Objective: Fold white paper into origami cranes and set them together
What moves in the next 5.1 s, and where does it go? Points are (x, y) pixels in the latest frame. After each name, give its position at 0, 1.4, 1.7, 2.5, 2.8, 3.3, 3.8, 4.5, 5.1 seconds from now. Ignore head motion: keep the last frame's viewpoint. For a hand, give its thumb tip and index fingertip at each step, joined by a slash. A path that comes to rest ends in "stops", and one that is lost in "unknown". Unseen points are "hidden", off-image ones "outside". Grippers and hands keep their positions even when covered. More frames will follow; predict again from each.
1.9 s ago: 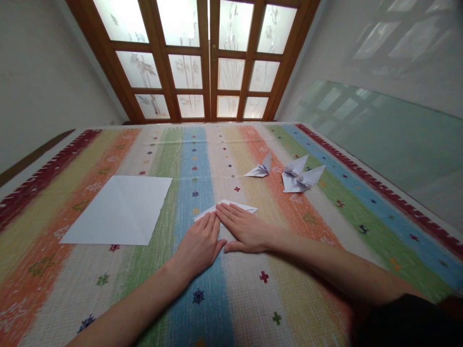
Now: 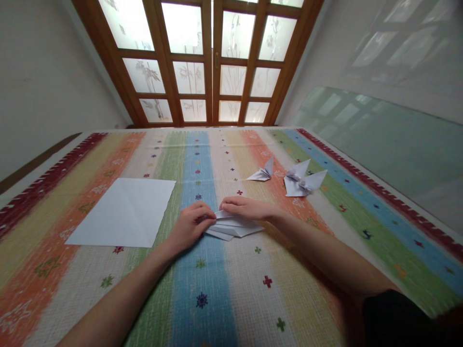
partly folded white paper crane: (229, 225) (222, 219) (221, 222) (224, 218) (224, 218) (223, 217) stops
left hand: (214, 218)/(215, 223) (204, 223)/(215, 221) (212, 227)/(213, 228) (212, 229)/(212, 230) (210, 229)/(206, 234) (211, 227)/(206, 228) (208, 218)/(201, 222) (229, 266)/(220, 228) (197, 223)/(196, 224)
right hand: (222, 210)/(223, 216) (226, 215)/(215, 213) (228, 229)/(217, 216) (227, 232)/(229, 230) (230, 233)/(234, 236) (230, 223)/(233, 228) (225, 220)/(231, 226) stops

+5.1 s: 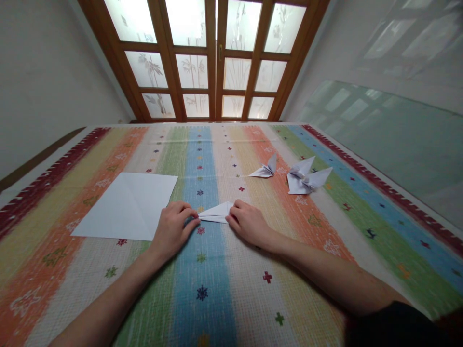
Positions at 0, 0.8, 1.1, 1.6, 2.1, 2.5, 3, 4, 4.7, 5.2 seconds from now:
left hand: (198, 218)/(197, 219) (206, 217)/(199, 219) (205, 216)/(198, 219) (200, 213)/(193, 215) (227, 264)/(220, 222) (223, 260)/(216, 220) (233, 255)/(224, 222) (229, 256)/(223, 221) (229, 255)/(220, 222) (227, 255)/(217, 222)
right hand: (227, 216)/(232, 221) (227, 215)/(231, 220) (228, 215)/(232, 220) (227, 214)/(231, 220) (227, 215)/(231, 218) (239, 220)/(242, 203) (227, 209)/(224, 205) (227, 206)/(221, 207) (225, 209)/(221, 213) (226, 214)/(222, 216)

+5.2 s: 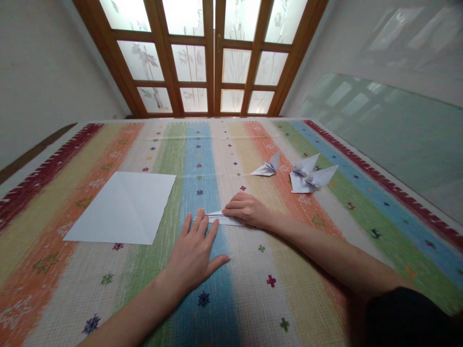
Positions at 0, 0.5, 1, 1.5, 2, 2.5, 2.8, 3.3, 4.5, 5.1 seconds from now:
partly folded white paper crane: (225, 219) (223, 218) (223, 218) (230, 216) (226, 217) (224, 216) (228, 216) (234, 214) (222, 198) (223, 198)
left hand: (229, 257)/(218, 222) (227, 255)/(218, 222) (227, 255)/(218, 222) (229, 255)/(220, 222) (233, 253)/(227, 220) (222, 261)/(215, 220) (212, 255)/(207, 221) (229, 218)/(227, 207) (223, 205)/(212, 193) (223, 205)/(216, 202)
right hand: (227, 215)/(223, 216) (227, 217)/(225, 217) (229, 218)/(225, 216) (245, 210)/(235, 208) (231, 217)/(223, 206) unknown

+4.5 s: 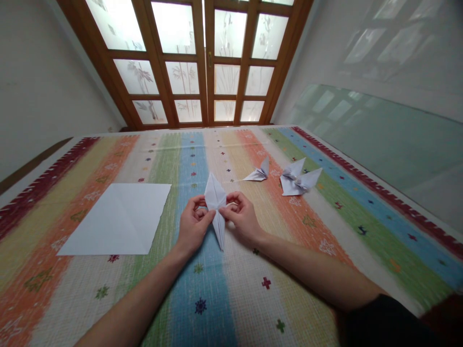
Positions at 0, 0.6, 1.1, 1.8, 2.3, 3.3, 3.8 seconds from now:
partly folded white paper crane: (216, 204) (217, 204) (214, 197) (206, 192) (207, 198) (208, 199) (216, 213)
left hand: (216, 210)/(206, 200) (217, 211)/(211, 209) (215, 209)/(211, 217) (212, 211)/(216, 217) (210, 204)/(210, 207) (217, 209)/(217, 209) (223, 210)/(221, 216)
right hand: (219, 209)/(227, 202) (218, 209)/(228, 203) (220, 207)/(222, 211) (218, 215)/(206, 200) (211, 220)/(221, 206) (219, 205)/(221, 209) (214, 207)/(218, 206)

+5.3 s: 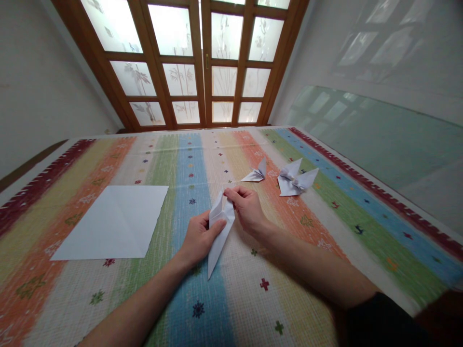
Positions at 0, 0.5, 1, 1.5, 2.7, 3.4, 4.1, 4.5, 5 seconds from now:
partly folded white paper crane: (221, 220) (218, 222) (219, 223) (222, 224) (221, 222) (223, 231) (222, 225) (212, 219) (210, 218)
left hand: (226, 220)/(225, 225) (223, 217)/(225, 221) (220, 214)/(219, 221) (224, 222)/(223, 204) (223, 220)/(218, 203) (223, 219)/(222, 227) (221, 216)/(217, 228) (210, 208)/(208, 218) (212, 208)/(210, 215)
right hand: (224, 191)/(230, 201) (215, 206)/(213, 204) (212, 210)/(219, 213) (228, 209)/(229, 205) (220, 212)/(221, 210) (218, 215)/(229, 213) (218, 194)/(227, 211) (214, 201)/(217, 207) (211, 207)/(213, 208)

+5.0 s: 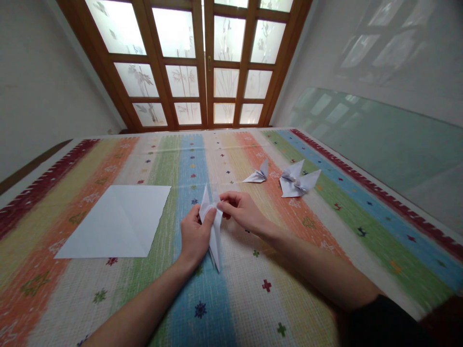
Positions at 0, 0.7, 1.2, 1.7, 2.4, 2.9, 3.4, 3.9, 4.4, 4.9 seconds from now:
left hand: (215, 208)/(212, 215) (209, 206)/(204, 209) (210, 206)/(208, 210) (213, 213)/(214, 212) (210, 224)/(211, 213) (210, 224)/(212, 214) (214, 220)/(213, 216) (218, 215)/(209, 219) (219, 213)/(207, 221) (216, 212)/(208, 221)
right hand: (214, 207)/(215, 208) (211, 213)/(212, 213) (214, 213)/(222, 206) (219, 207)/(220, 207) (221, 219)/(218, 209) (222, 218)/(218, 211) (220, 218)/(220, 215) (215, 217)/(223, 217) (215, 213)/(223, 216) (216, 213)/(225, 209)

